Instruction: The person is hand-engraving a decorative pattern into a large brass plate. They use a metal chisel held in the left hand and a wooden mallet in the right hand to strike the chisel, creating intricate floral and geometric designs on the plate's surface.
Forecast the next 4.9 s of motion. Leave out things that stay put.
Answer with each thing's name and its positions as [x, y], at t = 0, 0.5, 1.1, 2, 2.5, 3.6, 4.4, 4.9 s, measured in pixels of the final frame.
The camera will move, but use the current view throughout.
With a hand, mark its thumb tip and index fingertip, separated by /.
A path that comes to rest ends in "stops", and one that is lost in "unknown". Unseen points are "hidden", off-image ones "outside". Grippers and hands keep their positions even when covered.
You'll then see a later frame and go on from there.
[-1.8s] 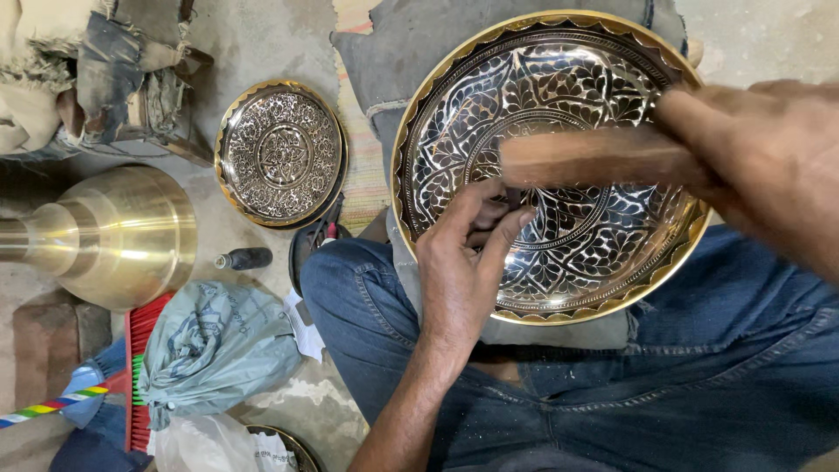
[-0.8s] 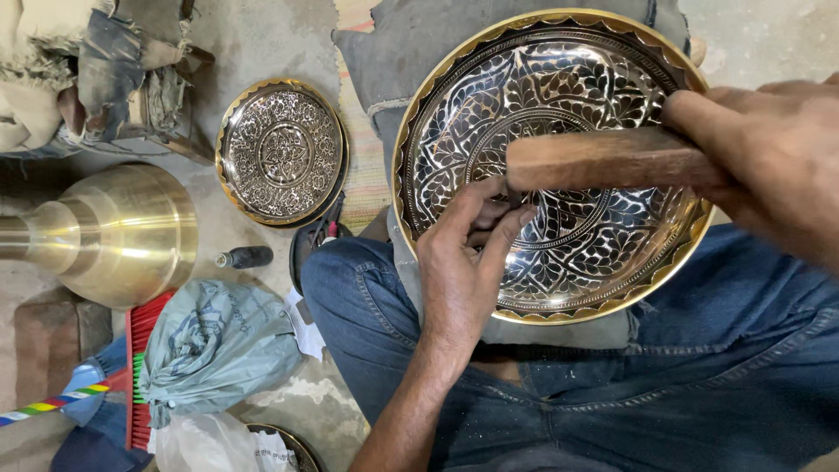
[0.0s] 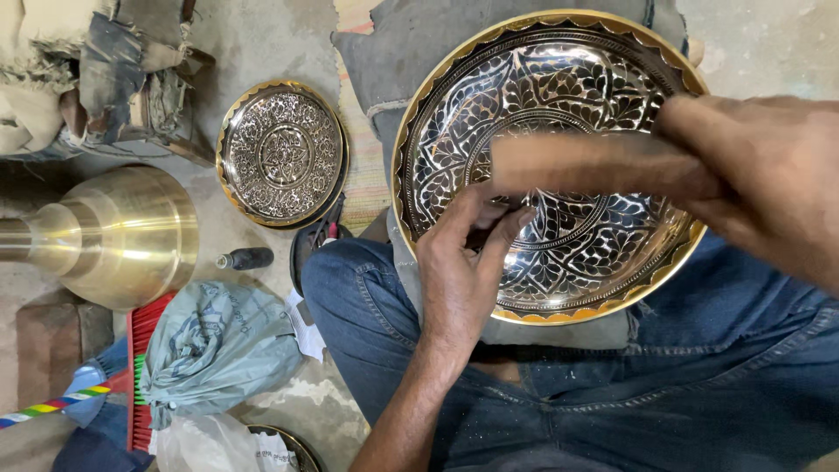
wooden mallet stick: [607, 165] [615, 115] [644, 93] [618, 173] [625, 171] [658, 176] [642, 207] [721, 223]
small metal chisel: [509, 203] [512, 194] [513, 194] [515, 198] [518, 191] [521, 206] [520, 223] [431, 223]
left hand: [524, 218]/[508, 192] [525, 218]/[511, 185] [522, 216]/[508, 182] [521, 215]/[505, 176] [522, 217]/[512, 182] [529, 229]/[518, 199] [523, 238]/[517, 203] [451, 233]/[428, 206]
right hand: [676, 202]/[675, 150] [670, 195]/[674, 145] [687, 190]/[688, 123] [684, 215]/[687, 164] [680, 227]/[686, 189] [703, 221]/[696, 180] [692, 250]/[686, 200] [669, 268]/[733, 231]

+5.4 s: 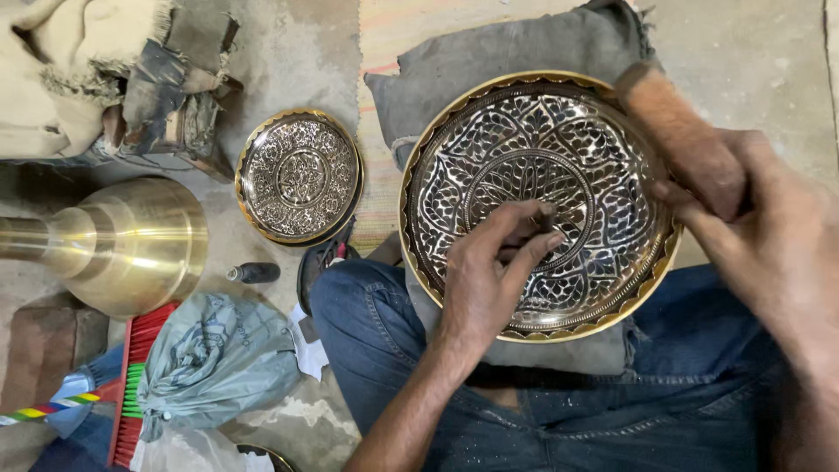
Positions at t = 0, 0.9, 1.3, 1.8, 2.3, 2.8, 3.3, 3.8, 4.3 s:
wooden mallet stick: [683, 140] [665, 225] [661, 205] [680, 186] [657, 227] [665, 222] [655, 223] [670, 210] [681, 194]
small metal chisel: [541, 220] [552, 218] [554, 222] stops
right hand: [664, 197]/[706, 150] [708, 270]/[704, 217] [712, 261]/[710, 218] [706, 254]/[709, 205] [721, 265]/[717, 227] [713, 261]/[716, 221] [715, 262]/[713, 221] [710, 256]/[715, 221] [711, 269]/[714, 229]

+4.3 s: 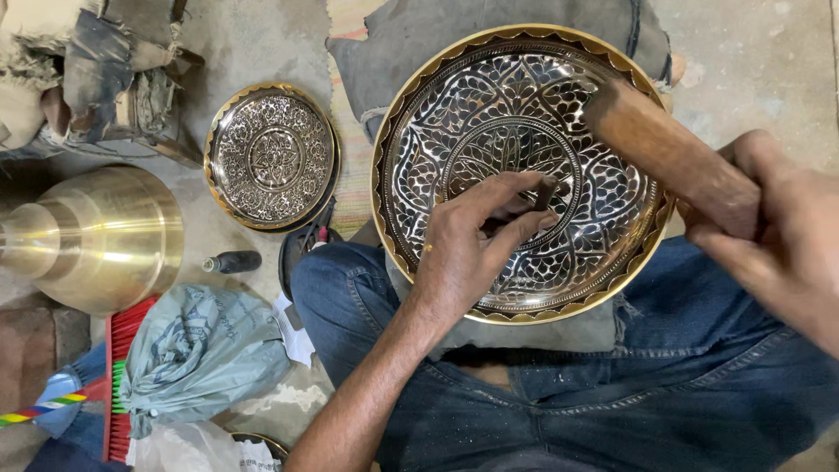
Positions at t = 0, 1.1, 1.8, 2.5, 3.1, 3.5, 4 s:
wooden mallet stick: [674, 157] [656, 192] [685, 172] [668, 180] [648, 199] [680, 165] [691, 156]
right hand: [704, 235]/[708, 193] [706, 240]/[706, 195] [703, 229]/[706, 188] [705, 248]/[704, 212] [705, 234]/[728, 170] [689, 236]/[705, 193] [703, 218]/[729, 182]

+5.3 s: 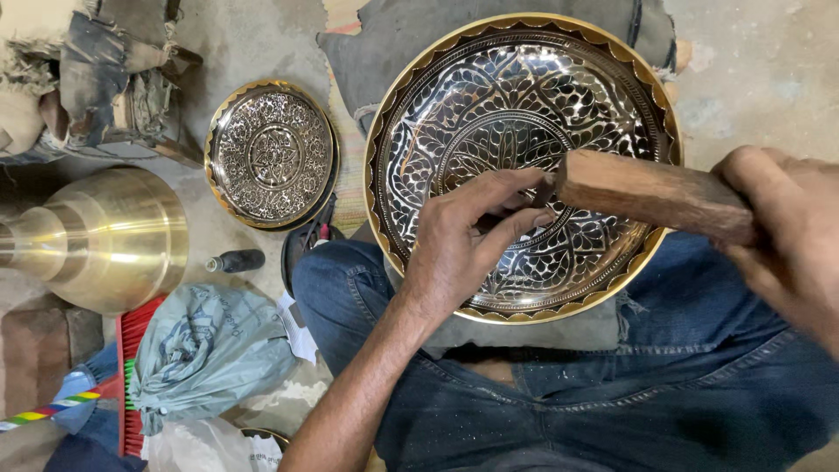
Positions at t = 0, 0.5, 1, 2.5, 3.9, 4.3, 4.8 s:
wooden mallet stick: [658, 195] [664, 206] [690, 164] [646, 199] [659, 193] [678, 185] [660, 212]
small metal chisel: [543, 193] [545, 196] [548, 200] [542, 203] [546, 198] [547, 201] [545, 211]
left hand: [539, 221]/[539, 178] [542, 225]/[544, 181] [541, 225]/[546, 180] [541, 228]/[543, 182] [541, 223]/[543, 179] [543, 228]/[549, 186] [541, 235]/[541, 197]
right hand: [722, 221]/[713, 201] [720, 246]/[723, 199] [713, 237]/[716, 197] [711, 237]/[714, 197] [706, 235]/[712, 179] [704, 242]/[713, 204] [722, 250]/[720, 211]

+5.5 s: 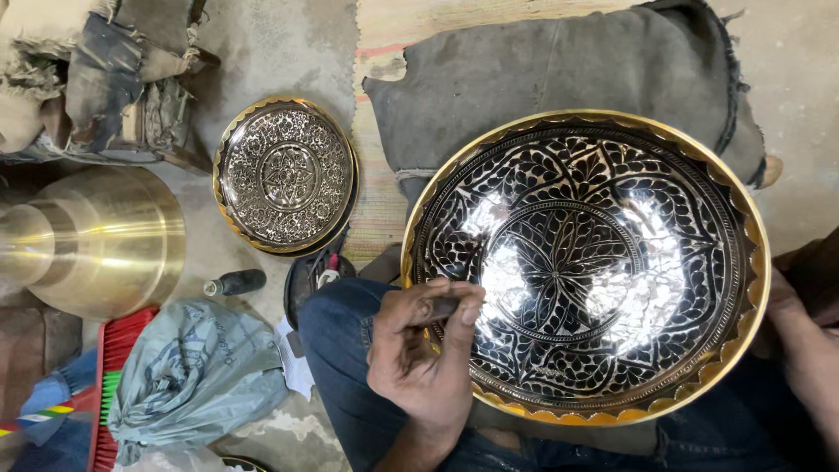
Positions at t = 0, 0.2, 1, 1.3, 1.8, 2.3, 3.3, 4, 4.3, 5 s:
large engraved brass plate: [586, 266] [584, 262] [568, 240] [573, 256] stops
wooden mallet stick: [806, 275] [808, 271] [778, 239] outside [638, 174] [630, 197] [643, 171] [646, 208] [644, 199] [665, 172]
small metal chisel: [442, 307] [444, 297] [529, 227] [529, 241] [532, 234] [530, 250] [537, 239] [541, 249] stops
left hand: [466, 303]/[434, 290] [468, 293]/[439, 274] [548, 245]/[530, 217] [550, 256]/[534, 224] [545, 259]/[532, 233] [547, 258]/[532, 229] [549, 263]/[536, 227] [551, 265]/[538, 226] [554, 268]/[541, 231] [552, 269]/[544, 233]
right hand: [769, 284]/[742, 281] [769, 270]/[744, 276] [713, 273]/[728, 257] [756, 274]/[810, 252] [704, 204]/[720, 137] [692, 202]/[699, 145] [703, 217]/[714, 151] [720, 233]/[726, 184] [713, 238]/[720, 175] [716, 248]/[715, 191]

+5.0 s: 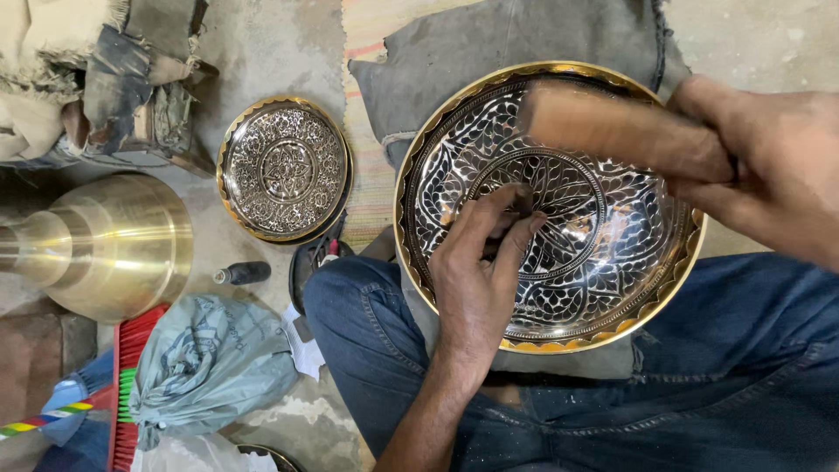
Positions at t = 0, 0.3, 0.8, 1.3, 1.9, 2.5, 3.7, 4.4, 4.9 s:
wooden mallet stick: [628, 131] [620, 174] [619, 177] [635, 140] [621, 170] [642, 177] [735, 244] [681, 127] [710, 79]
small metal chisel: [523, 202] [522, 209] [522, 212] [526, 210] [527, 211] [518, 217] [532, 155] [544, 164] [542, 166]
left hand: [531, 223]/[521, 190] [533, 224]/[520, 191] [529, 229]/[519, 194] [530, 230]/[520, 195] [531, 234]/[522, 200] [517, 233]/[507, 199] [546, 180]/[535, 136] [547, 191]/[544, 145] [548, 191]/[544, 145]
right hand: [680, 195]/[673, 143] [681, 197]/[683, 143] [683, 198]/[685, 149] [672, 205]/[674, 158] [679, 211]/[682, 168] [682, 207]/[695, 145] [653, 259]/[685, 246] [747, 189]/[737, 101] [702, 175]/[731, 105]

